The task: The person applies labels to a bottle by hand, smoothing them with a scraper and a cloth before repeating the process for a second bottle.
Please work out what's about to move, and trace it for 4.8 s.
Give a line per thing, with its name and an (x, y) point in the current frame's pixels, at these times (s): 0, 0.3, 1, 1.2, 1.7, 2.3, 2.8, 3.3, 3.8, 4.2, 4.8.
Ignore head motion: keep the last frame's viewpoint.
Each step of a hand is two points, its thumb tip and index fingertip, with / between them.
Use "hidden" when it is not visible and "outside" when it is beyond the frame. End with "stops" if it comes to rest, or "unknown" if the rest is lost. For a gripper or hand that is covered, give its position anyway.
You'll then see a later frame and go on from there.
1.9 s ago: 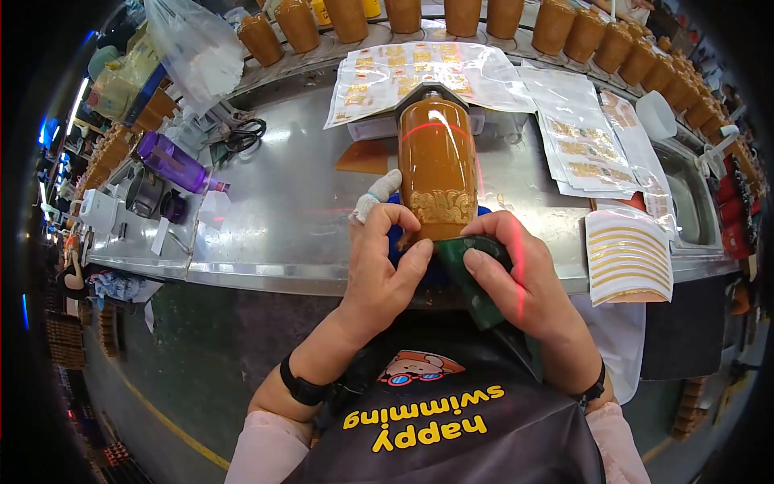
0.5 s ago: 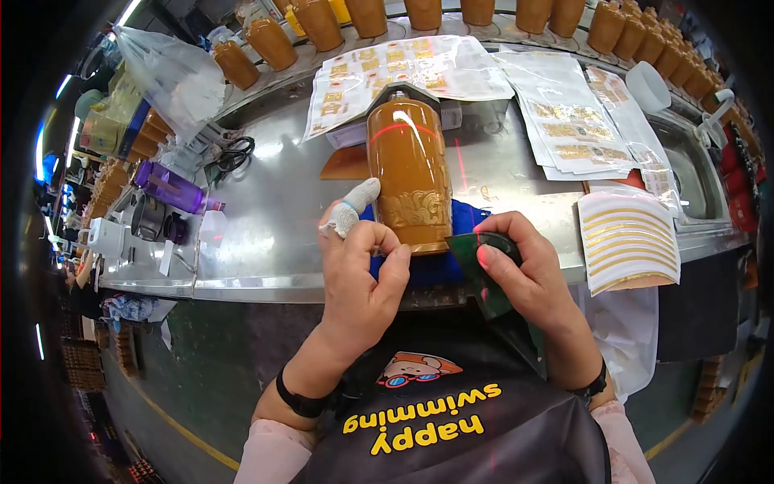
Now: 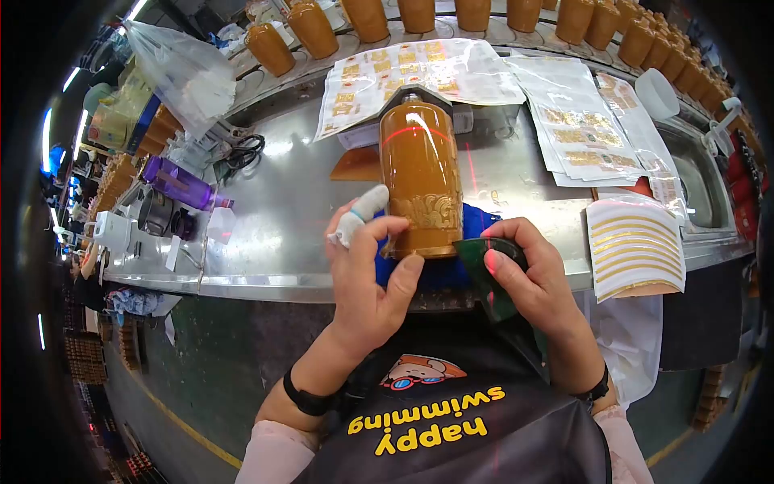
green scraper: (489, 271) (488, 272) (489, 270) (488, 257) (476, 245) (486, 252) (488, 254) (475, 261) (478, 260) (483, 261) (488, 259)
left hand: (417, 255)/(397, 225) (415, 243)/(387, 208) (416, 248)/(391, 201) (403, 249)/(386, 203) (407, 243)/(384, 196) (419, 252)/(381, 185) (420, 246)/(381, 180) (414, 247)/(380, 183) (414, 249)/(379, 185) (419, 274)/(411, 232) (394, 263)/(371, 219)
right hand: (488, 256)/(487, 240) (487, 257)/(486, 240) (488, 253)/(487, 236) (486, 238)/(485, 221) (470, 234)/(473, 213) (482, 240)/(484, 221) (483, 244)/(487, 226) (471, 248)/(475, 230) (476, 244)/(480, 226) (481, 246)/(485, 227) (488, 240)/(489, 229)

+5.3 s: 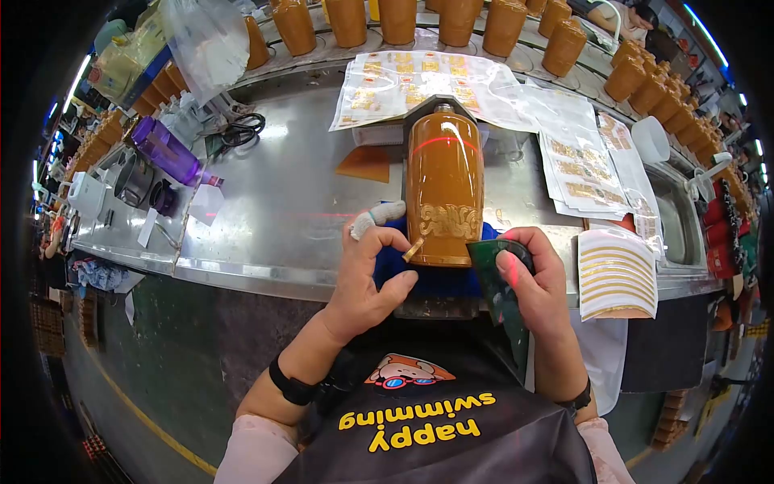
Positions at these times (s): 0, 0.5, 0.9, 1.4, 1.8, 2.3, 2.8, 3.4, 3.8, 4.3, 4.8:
brown ceramic bottle: (444, 186) (445, 187) (445, 188) (444, 187) (445, 187) (448, 187) (452, 187) (453, 186) (456, 186) (451, 187) (464, 180)
green scraper: (497, 272) (504, 268) hidden hidden hidden hidden hidden hidden hidden (498, 264) (482, 246)
gold strip decal: (439, 260) (442, 260) (444, 261) (441, 261) (444, 261) (460, 261) (466, 260) hidden hidden hidden hidden
left hand: (408, 278)/(404, 246) (422, 270)/(405, 207) (415, 254)/(408, 194) (407, 256)/(400, 207) (425, 258)/(402, 194) (446, 256)/(410, 181) (445, 254)/(414, 179) (436, 280)/(459, 285) (447, 287)/(471, 283) (392, 285)/(420, 278) (430, 254)/(433, 201)
right hand: (499, 256)/(501, 244) (510, 251)/(509, 238) (512, 254)/(490, 233) (504, 266)/(482, 234) (503, 265)/(483, 233) (502, 266)/(484, 233) (502, 265)/(486, 232) (502, 263)/(486, 233) (504, 262)/(499, 223) (503, 251)/(504, 228) (482, 251)/(494, 226)

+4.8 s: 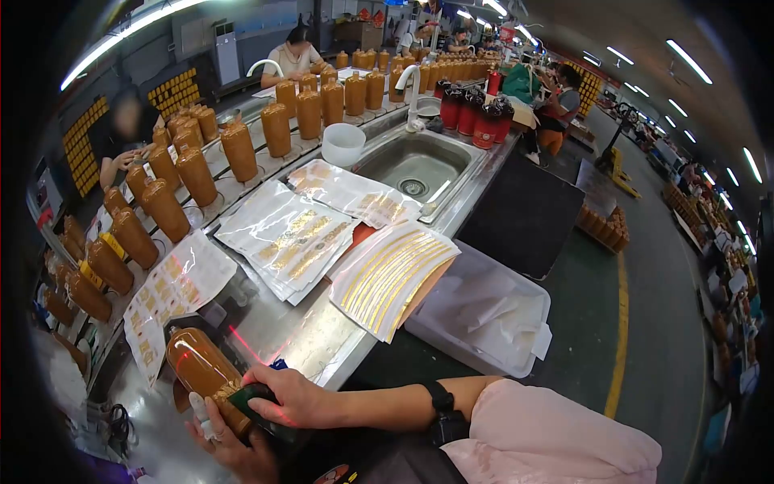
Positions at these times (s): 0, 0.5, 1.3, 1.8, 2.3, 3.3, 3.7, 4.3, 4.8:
green scraper: (250, 401) (251, 395) (272, 404) (276, 401) stops
left hand: (245, 426)/(208, 403) (250, 424)/(208, 407) (254, 422)/(195, 405) (255, 431)/(205, 414) (236, 429)/(198, 406) (247, 420)/(196, 401) (236, 424)/(196, 402) (228, 444)/(219, 432) (248, 423)/(245, 415)
right hand: (252, 404)/(245, 382) (256, 403)/(252, 382) (260, 396)/(257, 382) (264, 395)/(259, 380) stops

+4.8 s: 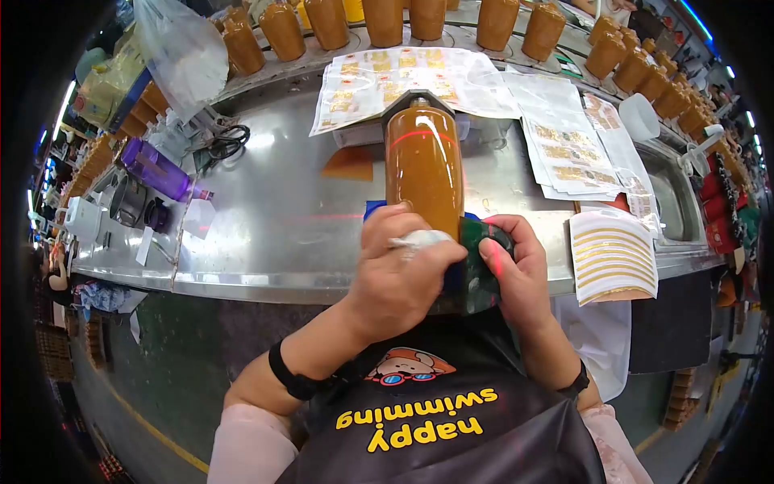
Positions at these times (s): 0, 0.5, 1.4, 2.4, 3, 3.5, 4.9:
brown ceramic bottle: (423, 179) (452, 171) (427, 183) (425, 178) (423, 178) (424, 166) (423, 177)
green scraper: (481, 260) (532, 253) hidden hidden hidden hidden hidden
gold lettering decal: hidden hidden (634, 159) (548, 113) (434, 174) (434, 174) (428, 157)
left hand: (439, 256)/(455, 249) (461, 266)/(491, 257) (404, 255)/(353, 198) (442, 264)/(381, 172) (426, 259)/(392, 179) (436, 251)/(450, 236) (423, 157)/(387, 125)
right hand: (481, 242)/(482, 224) (532, 241)/(533, 212) (638, 157)/(634, 154) (554, 111)/(563, 110) (440, 154)/(457, 142) (441, 153)/(457, 144) (440, 193)/(441, 140)

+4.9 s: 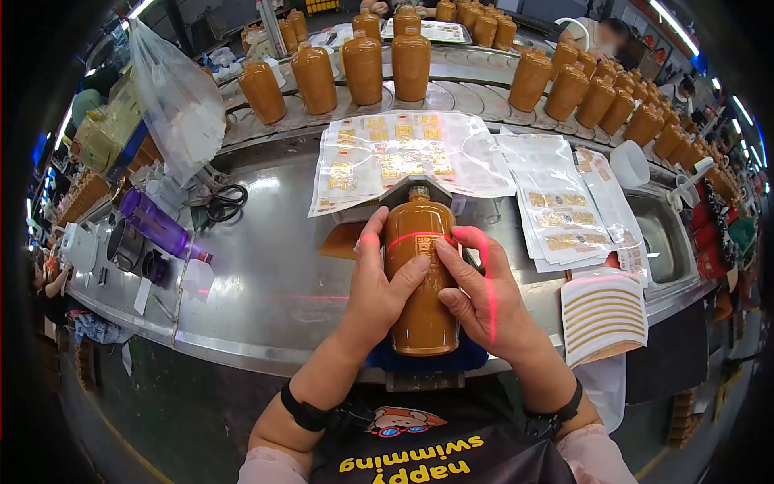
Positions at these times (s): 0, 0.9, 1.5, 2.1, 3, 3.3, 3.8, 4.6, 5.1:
brown ceramic bottle: (422, 273) (423, 274) (418, 275) (427, 274) (420, 286) (337, 299) outside outside hidden
green scraper: hidden hidden (413, 302) (493, 251) hidden hidden hidden hidden hidden
brown ceramic bottle: hidden hidden hidden hidden (477, 62) (415, 71) hidden hidden (523, 196)
left hand: (422, 257)/(386, 215) (417, 260)/(386, 214) (382, 260)/(369, 218) (440, 313)/(452, 267) (413, 201)/(425, 213) (332, 298)/(325, 274) outside outside (219, 436)/(212, 428)
right hand: (438, 294)/(440, 244) (454, 285)/(451, 235) (433, 314)/(433, 303) (488, 237)/(494, 226) (477, 95)/(467, 81) (402, 39)/(415, 39) (387, 266)/(393, 240) (487, 83)/(500, 82) (572, 115)/(559, 97)

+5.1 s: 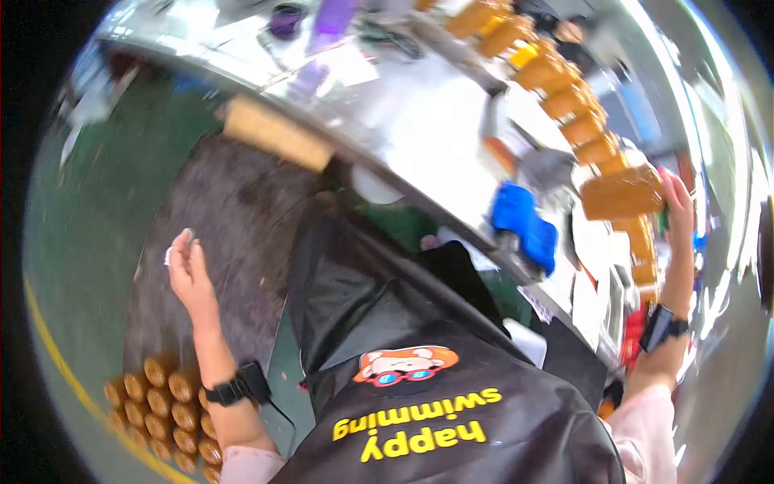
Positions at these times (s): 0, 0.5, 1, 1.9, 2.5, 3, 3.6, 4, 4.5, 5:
brown ceramic bottle: (623, 194) (563, 193) (592, 163) (419, 44) stops
brown ceramic bottle: hidden hidden (644, 136) (545, 84) (542, 46) (477, 58) (470, 58) stops
brown ceramic bottle: hidden hidden hidden hidden hidden (566, 60) (542, 67) (580, 82) (569, 101) (468, 116)
left hand: (195, 247)/(188, 232) (545, 230)/(564, 175) (595, 185)/(553, 145) (427, 68)/(386, 21) (524, 89)/(521, 39) (485, 100)/(455, 55) (539, 174)/(519, 132) (534, 211)/(528, 161) (542, 151)/(527, 74) (480, 170)/(445, 101)
right hand: (665, 180)/(659, 173) (588, 168)/(565, 165) (615, 140)/(592, 128) (559, 69)/(565, 70) (580, 34)/(582, 36) (528, 37)/(525, 28) (550, 58)/(556, 60) (602, 74)/(607, 78) (586, 87)/(588, 84) (572, 83)/(574, 78)

